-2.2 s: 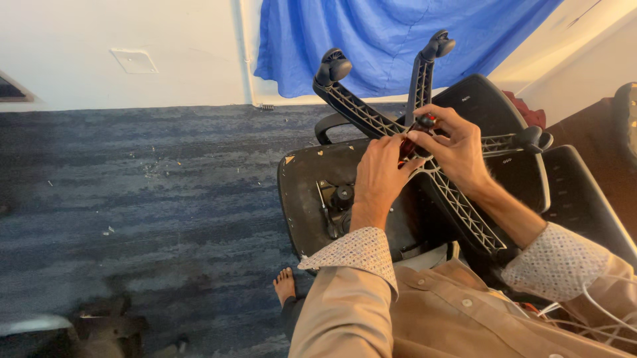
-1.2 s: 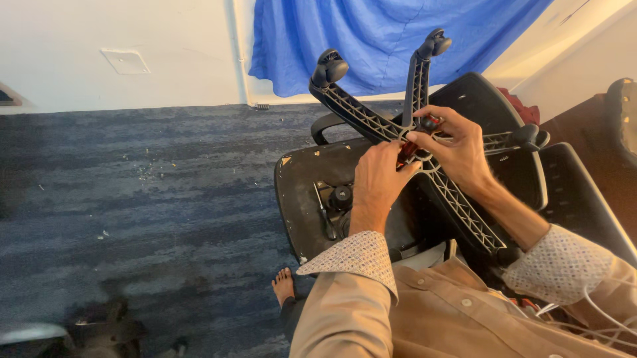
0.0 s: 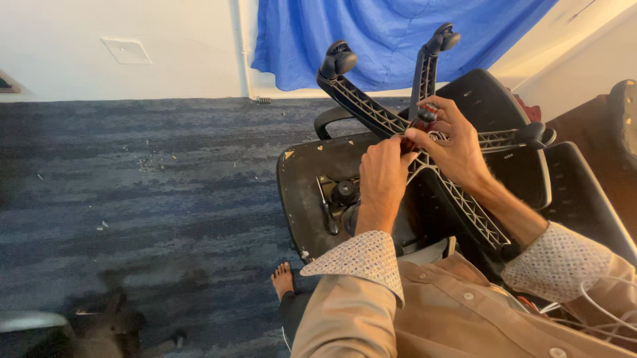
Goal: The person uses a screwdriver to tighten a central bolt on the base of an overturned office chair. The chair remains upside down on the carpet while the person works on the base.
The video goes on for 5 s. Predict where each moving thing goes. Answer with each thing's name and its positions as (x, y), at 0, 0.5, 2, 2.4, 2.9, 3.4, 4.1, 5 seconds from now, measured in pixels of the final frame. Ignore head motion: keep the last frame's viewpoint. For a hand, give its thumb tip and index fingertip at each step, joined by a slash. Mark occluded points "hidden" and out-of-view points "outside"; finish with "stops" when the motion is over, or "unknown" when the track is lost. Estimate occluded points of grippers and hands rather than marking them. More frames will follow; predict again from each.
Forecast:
right hand: (413, 135)/(424, 104) (413, 133)/(424, 106) (413, 135)/(429, 110) (418, 137)/(425, 112) (425, 137)/(427, 111) (424, 137)/(420, 116) (421, 138)/(430, 126) (420, 149)/(421, 120)

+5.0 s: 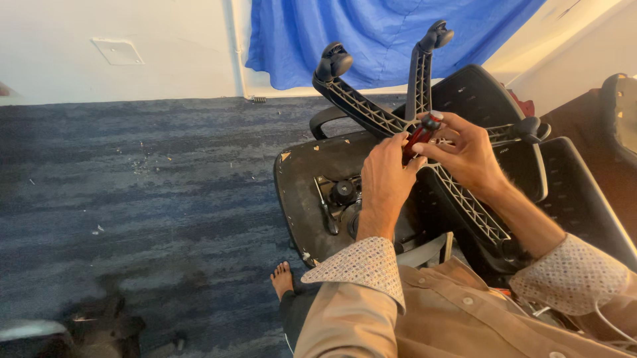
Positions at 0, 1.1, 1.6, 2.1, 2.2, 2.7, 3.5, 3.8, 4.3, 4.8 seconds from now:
red and black screwdriver: (421, 134) (425, 141) (430, 141) (429, 143) (428, 143) (427, 143) (433, 142) (439, 133) (433, 139) (424, 141)
left hand: (421, 158)/(406, 134) (428, 164)/(413, 138) (426, 164)/(410, 139) (427, 163)/(414, 146) (423, 159)/(412, 146) (423, 161)/(411, 145) (430, 161)/(417, 140) (437, 152)/(425, 135) (434, 160)/(419, 144) (419, 164)/(408, 144)
right hand: (419, 149)/(419, 120) (423, 138)/(433, 119) (423, 141)/(429, 125) (423, 143)/(429, 128) (428, 134)/(423, 124) (427, 141)/(432, 120) (427, 143)/(432, 125) (447, 132)/(446, 106) (435, 138)/(438, 115) (430, 144)/(422, 114)

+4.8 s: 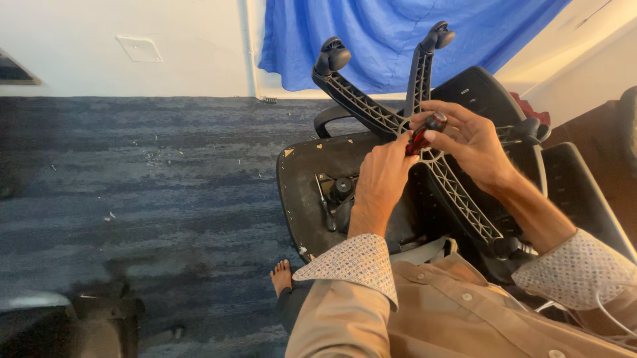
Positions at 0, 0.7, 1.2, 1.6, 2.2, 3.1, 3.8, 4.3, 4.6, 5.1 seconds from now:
red and black screwdriver: (425, 134) (414, 137) (410, 128) (415, 125) (405, 123) (418, 127) (415, 126) (416, 124) (421, 126) (425, 125)
left hand: (420, 157)/(410, 137) (417, 158)/(402, 138) (409, 151)/(396, 132) (414, 151)/(402, 136) (406, 147)/(394, 124) (416, 153)/(401, 140) (414, 148)/(399, 130) (415, 146)/(403, 128) (423, 153)/(405, 136) (424, 157)/(410, 138)
right hand: (430, 136)/(423, 107) (411, 137)/(418, 113) (412, 133)/(411, 105) (426, 127)/(421, 101) (412, 124)/(406, 96) (409, 125)/(412, 112) (418, 117)/(409, 100) (416, 116)/(409, 104) (417, 127)/(421, 104) (422, 127)/(423, 101)

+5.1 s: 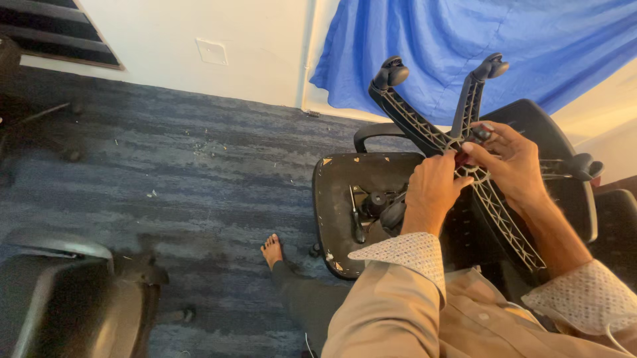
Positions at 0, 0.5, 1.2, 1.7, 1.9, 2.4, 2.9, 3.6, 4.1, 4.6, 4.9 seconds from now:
red and black screwdriver: (471, 146) (471, 147) (475, 143) (474, 139) (467, 140) (461, 142) (456, 137) stops
left hand: (465, 178)/(453, 159) (468, 178)/(454, 157) (471, 154)/(462, 153) (467, 161)/(460, 151) (461, 155)/(448, 142) (465, 186)/(466, 166) (459, 187)/(463, 168) (445, 196)/(443, 185) (425, 187)/(415, 168) (429, 183)/(425, 171) (422, 174)/(420, 166)
right hand: (468, 146)/(471, 123) (471, 146)/(475, 123) (462, 140)/(485, 132) (459, 139)/(480, 126) (477, 140)/(473, 116) (459, 135)/(463, 116) (463, 138)/(450, 109) (460, 137)/(453, 115) (458, 130)/(461, 122) (451, 127)/(455, 117) (457, 148)/(446, 131)

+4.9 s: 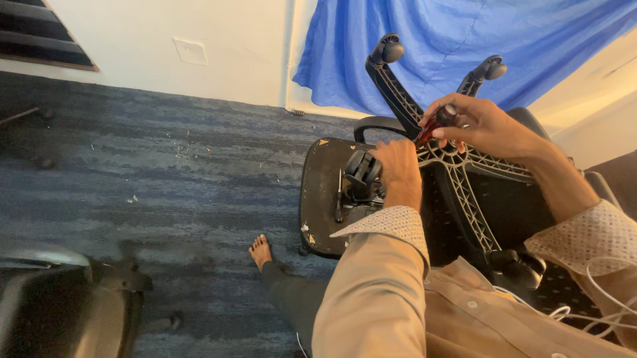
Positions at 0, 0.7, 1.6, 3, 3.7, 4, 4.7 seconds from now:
red and black screwdriver: (435, 124) (441, 122) (446, 117) (444, 119) (438, 118) (441, 122) (430, 113)
left hand: (407, 165)/(405, 157) (409, 162)/(410, 153) (407, 168)/(407, 155) (401, 157)/(401, 150) (398, 152)/(401, 148) (411, 149)/(406, 142) (413, 140)/(411, 137)
right hand: (437, 133)/(426, 117) (432, 125)/(436, 115) (439, 119)/(445, 110) (441, 114)/(440, 110) (448, 123)/(440, 106) (433, 117)/(451, 112) (442, 112)/(438, 84)

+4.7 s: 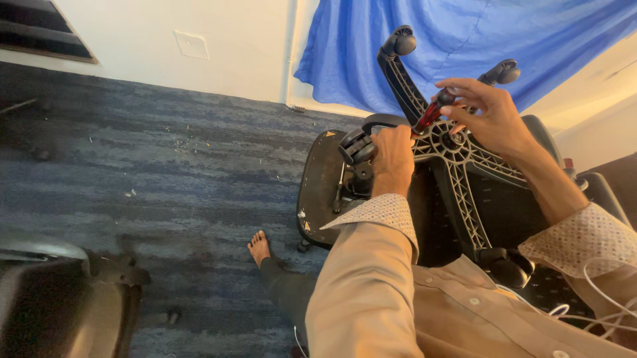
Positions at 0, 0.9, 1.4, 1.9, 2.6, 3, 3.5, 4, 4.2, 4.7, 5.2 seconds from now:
left hand: (414, 139)/(411, 137) (431, 134)/(420, 119) (429, 136)/(421, 122) (432, 138)/(422, 124) (429, 138)/(419, 116) (428, 135)/(418, 120) (427, 137)/(414, 119) (425, 138)/(416, 127) (430, 138)/(421, 119) (430, 138)/(420, 117) (425, 137)/(416, 111)
right hand: (443, 111)/(439, 83) (435, 109)/(442, 91) (433, 113)/(432, 89) (437, 107)/(433, 95) (436, 117)/(432, 94) (439, 119)/(435, 95) (441, 111)/(439, 87) (440, 106)/(433, 92) stops

